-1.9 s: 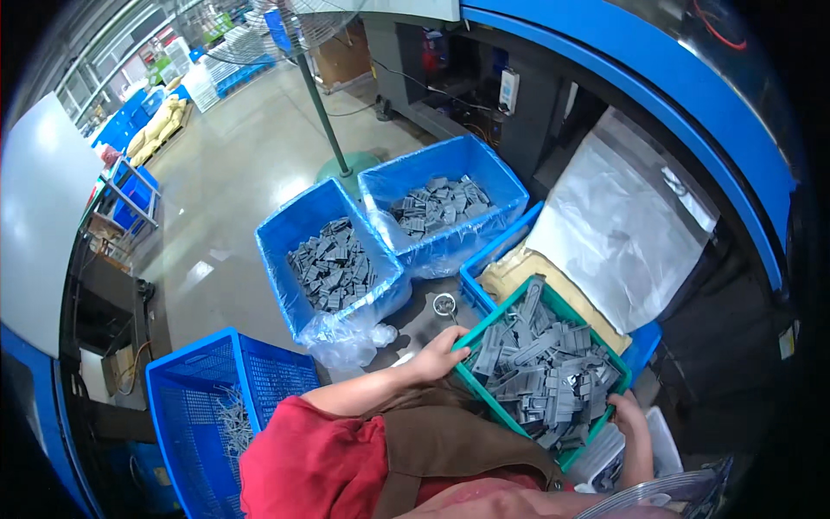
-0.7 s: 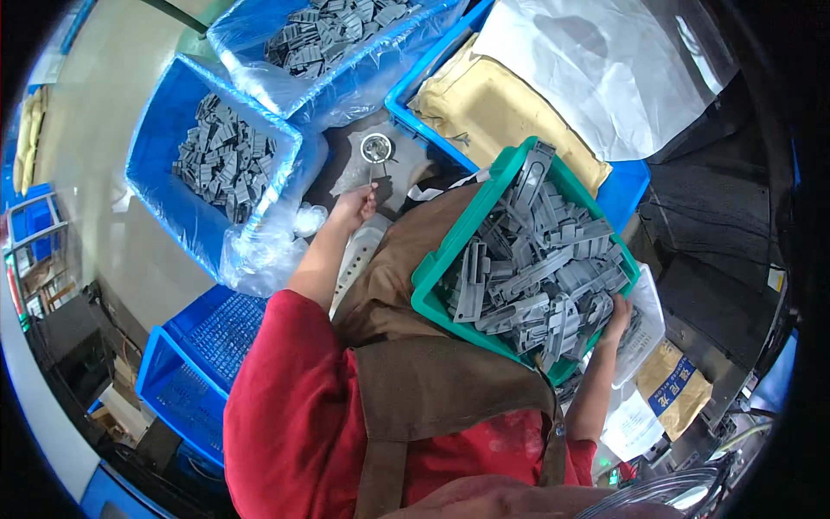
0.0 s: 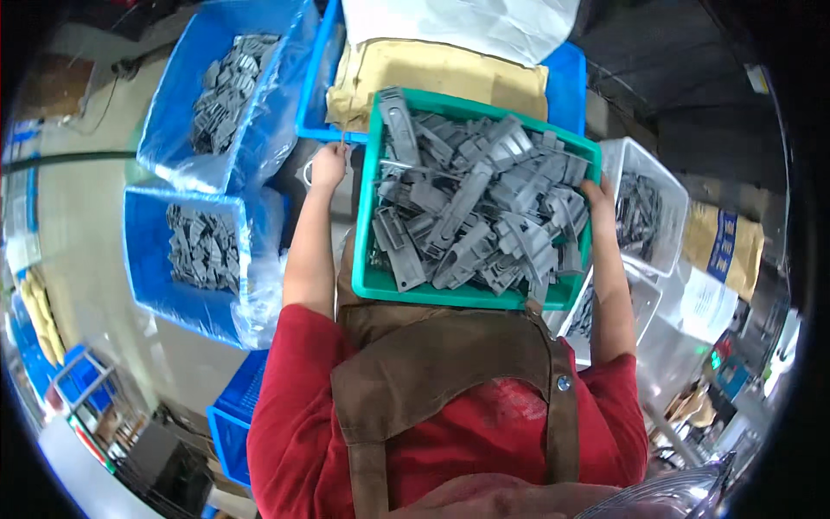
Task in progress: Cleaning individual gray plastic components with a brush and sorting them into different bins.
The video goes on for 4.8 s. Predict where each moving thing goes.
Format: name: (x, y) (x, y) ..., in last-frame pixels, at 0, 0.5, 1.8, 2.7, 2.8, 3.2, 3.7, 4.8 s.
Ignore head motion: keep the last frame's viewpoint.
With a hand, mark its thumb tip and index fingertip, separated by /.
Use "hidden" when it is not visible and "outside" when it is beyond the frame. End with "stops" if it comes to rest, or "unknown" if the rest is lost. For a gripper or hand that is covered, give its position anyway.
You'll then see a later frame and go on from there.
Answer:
green plastic crate: (476, 201) (485, 218) stops
wooden-handled brush: (342, 136) (321, 24) (522, 201) (491, 274) (497, 260) (509, 205) (516, 231) (578, 155)
gray plastic component: (506, 143) (506, 143) (479, 129) (434, 181) (437, 179) (435, 141) (406, 156) hidden
left hand: (345, 147)/(343, 150) (315, 115)/(330, 105) (465, 109)/(469, 116) (430, 167)/(461, 153) (434, 167)/(461, 149) (404, 140)/(403, 148) (379, 152)/(415, 141) (395, 242)/(378, 206)
right hand: (583, 182)/(581, 167) (621, 177)/(640, 161) (582, 232)/(582, 218) (573, 273)/(572, 264) (575, 259)/(574, 249) (588, 225)/(585, 214) (587, 238)/(583, 230) (605, 207)/(596, 194)

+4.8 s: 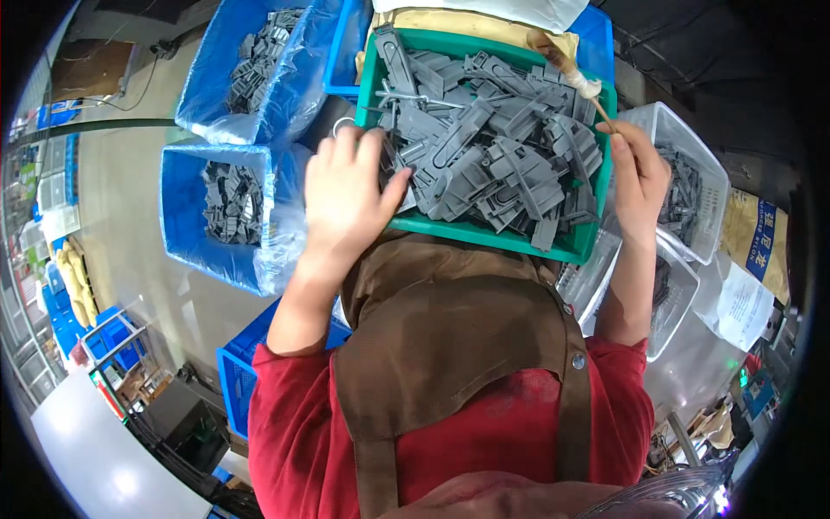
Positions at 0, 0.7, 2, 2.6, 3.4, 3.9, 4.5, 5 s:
wooden-handled brush: (580, 82) (498, 132) (459, 145) (479, 117) (587, 94) (583, 102) (608, 81) (596, 46)
gray plastic component: (397, 179) (339, 198) (351, 189) (353, 194) hidden hidden hidden hidden
gray plastic component: (460, 187) (460, 187) (460, 187) (460, 187) (460, 187) (459, 187) (516, 170) (462, 130)
left hand: (397, 171)/(379, 134) (315, 169)/(336, 134) (332, 152)/(371, 147) (347, 157)/(345, 148) (453, 131)/(449, 109) (472, 178)/(467, 151) (479, 163)/(470, 123) (424, 107)/(441, 88)
right hand: (616, 136)/(606, 124) (568, 164)/(561, 154) (531, 175)/(529, 163) (550, 151)/(547, 142) (622, 156)/(616, 145) (612, 171)/(596, 166) (522, 146)/(514, 132) (572, 140)/(563, 127)

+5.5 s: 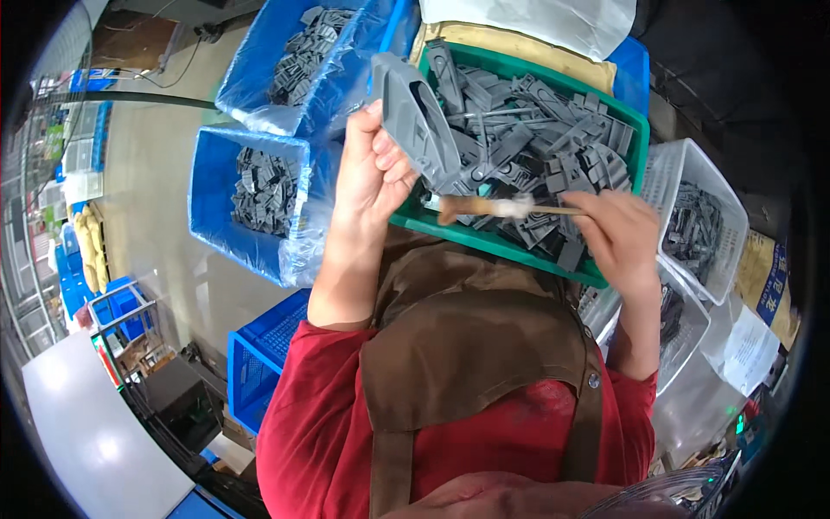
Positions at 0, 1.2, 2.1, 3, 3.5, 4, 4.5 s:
wooden-handled brush: (511, 208) (679, 121) (590, 126) (497, 205) (523, 165) (529, 136) (484, 183)
gray plastic component: (416, 121) (202, 195) hidden hidden hidden hidden hidden
gray plastic component: (571, 179) (571, 179) (567, 202) (431, 124) (445, 135) (447, 160) (438, 142)
left hand: (369, 97)/(371, 130) (205, 208)/(218, 202) (532, 216)/(525, 178) (385, 97)/(404, 87) (431, 125)/(472, 119) (415, 116)/(473, 118) (404, 101)/(427, 93)
right hand: (580, 214)/(575, 197) (666, 186)/(655, 170) (574, 224)/(583, 173) (581, 218)/(576, 199) (585, 204)/(580, 182) (590, 191)/(585, 172) (562, 210)/(554, 195)

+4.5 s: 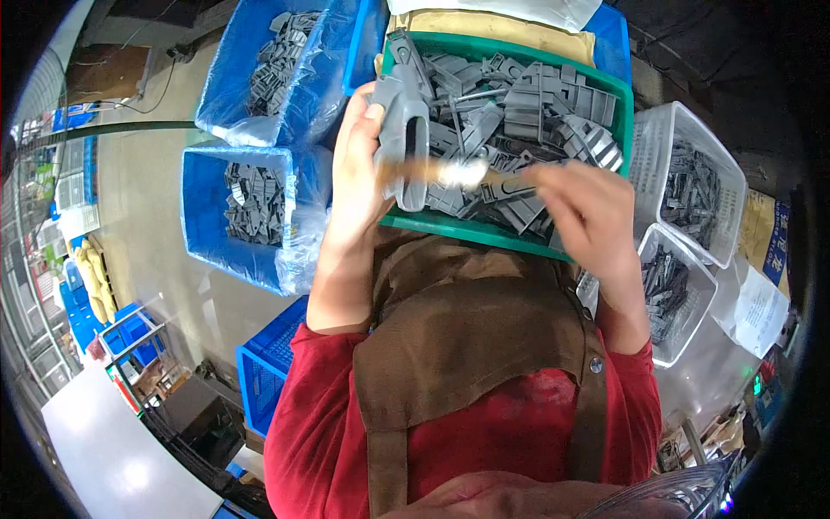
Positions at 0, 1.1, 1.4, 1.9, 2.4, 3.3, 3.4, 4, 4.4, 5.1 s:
wooden-handled brush: (460, 174) (619, 89) (623, 98) (648, 81) (617, 51) (466, 126) (466, 181) (459, 191) (678, 110) (566, 144)
gray plastic component: (402, 140) (209, 63) hidden hidden hidden hidden hidden hidden hidden hidden
gray plastic component: hidden hidden hidden (473, 73) (533, 137) (402, 116) (390, 116) (390, 117) (247, 90) hidden
gray plastic component: (523, 113) (523, 113) (523, 113) (523, 113) (523, 113) (523, 113) (523, 113) (523, 113) (523, 113) (466, 120)
left hand: (368, 101)/(392, 89) (201, 81)/(192, 79) (393, 65)/(388, 33) (451, 111)/(468, 100) (460, 213)/(476, 209) (378, 113)/(391, 77) (364, 109)/(395, 92) (362, 111)/(390, 94) (418, 54)/(413, 41) (478, 126)/(449, 78)
right hand: (545, 192)/(535, 178) (636, 158)/(629, 139) (642, 167)/(637, 152) (628, 166)/(618, 145) (566, 177)/(569, 135) (569, 155)/(560, 140) (562, 179)/(556, 167) (557, 189)/(552, 175) (669, 173)/(654, 161) (620, 197)/(609, 188)

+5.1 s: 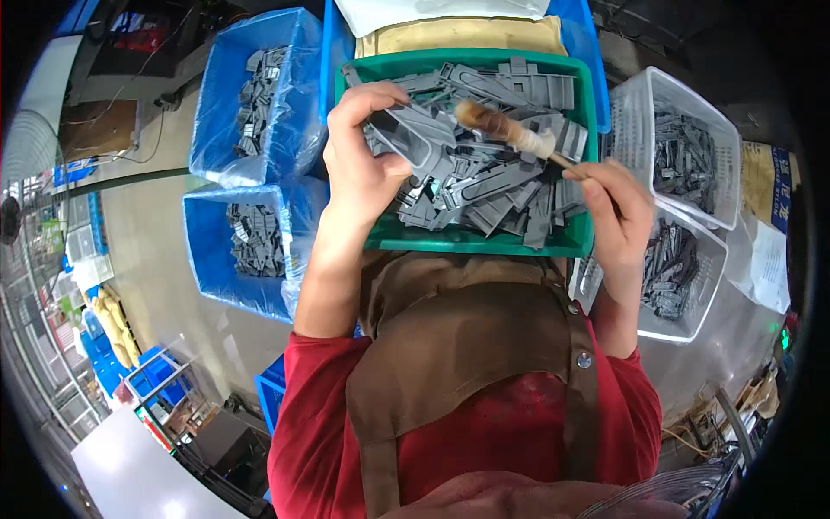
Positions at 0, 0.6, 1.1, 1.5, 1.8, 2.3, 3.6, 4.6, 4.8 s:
wooden-handled brush: (523, 138) (478, 180) (450, 214) (563, 72) (505, 89) (555, 219) (551, 65) (472, 162) (428, 204)
gray plastic component: (412, 136) (380, 159) (370, 170) (202, 229) hidden hidden hidden hidden hidden
gray plastic component: (560, 138) (560, 138) (560, 138) (560, 138) (537, 138) (474, 173) (203, 126) hidden hidden
gray plastic component: (423, 157) (423, 157) (423, 157) (423, 157) (423, 157) (423, 157) (423, 157) (322, 203) (327, 197)
left hand: (431, 138)/(385, 101) (404, 126)/(349, 123) (377, 144)/(334, 138) (215, 235)/(177, 226) (421, 170)/(426, 136) (420, 152)/(464, 141) (207, 127)/(164, 140) (295, 195)/(300, 158) (306, 187)/(308, 154)
right hand: (589, 180)/(578, 173) (552, 209)/(545, 201) (534, 218)/(529, 209) (587, 153)/(583, 137) (549, 154)/(558, 114) (494, 198)/(497, 135) (569, 148)/(567, 165) (522, 204)/(522, 211) (486, 227)/(487, 229)

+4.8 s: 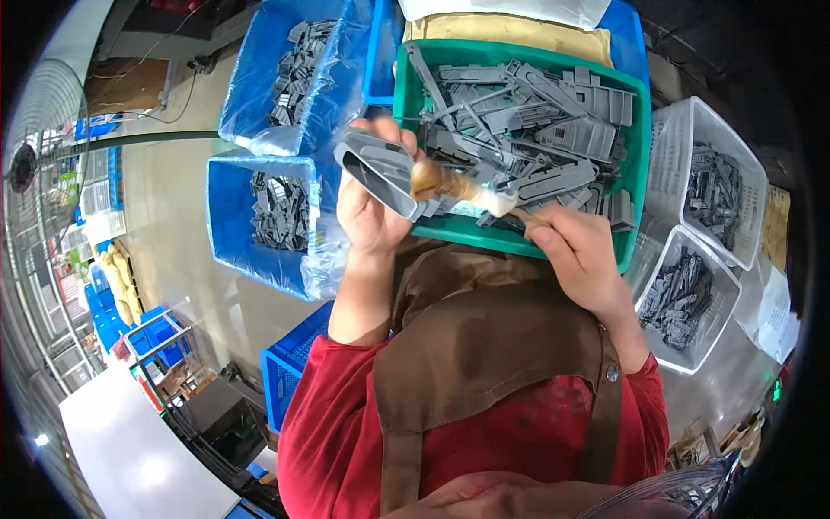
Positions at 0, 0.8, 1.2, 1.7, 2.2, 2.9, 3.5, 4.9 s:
wooden-handled brush: (482, 197) (448, 248) (620, 143) (670, 114) (632, 83) (552, 131) (483, 183) (673, 121)
gray plastic component: (581, 138) (581, 138) (581, 138) (581, 138) (600, 155) (448, 110) (422, 105) hidden
left hand: (361, 160)/(367, 126) (345, 160)/(356, 122) (312, 87)/(267, 62) (538, 166)/(535, 135) (581, 156)/(583, 135) (415, 102)/(487, 109) (404, 110)/(451, 93) (483, 159)/(497, 118)
right hand: (537, 229)/(537, 231) (528, 251)/(534, 245) (628, 197)/(619, 212) (664, 176)/(645, 186) (611, 176)/(624, 138) (598, 189)/(577, 173) (553, 216)/(544, 209) (667, 190)/(649, 184)

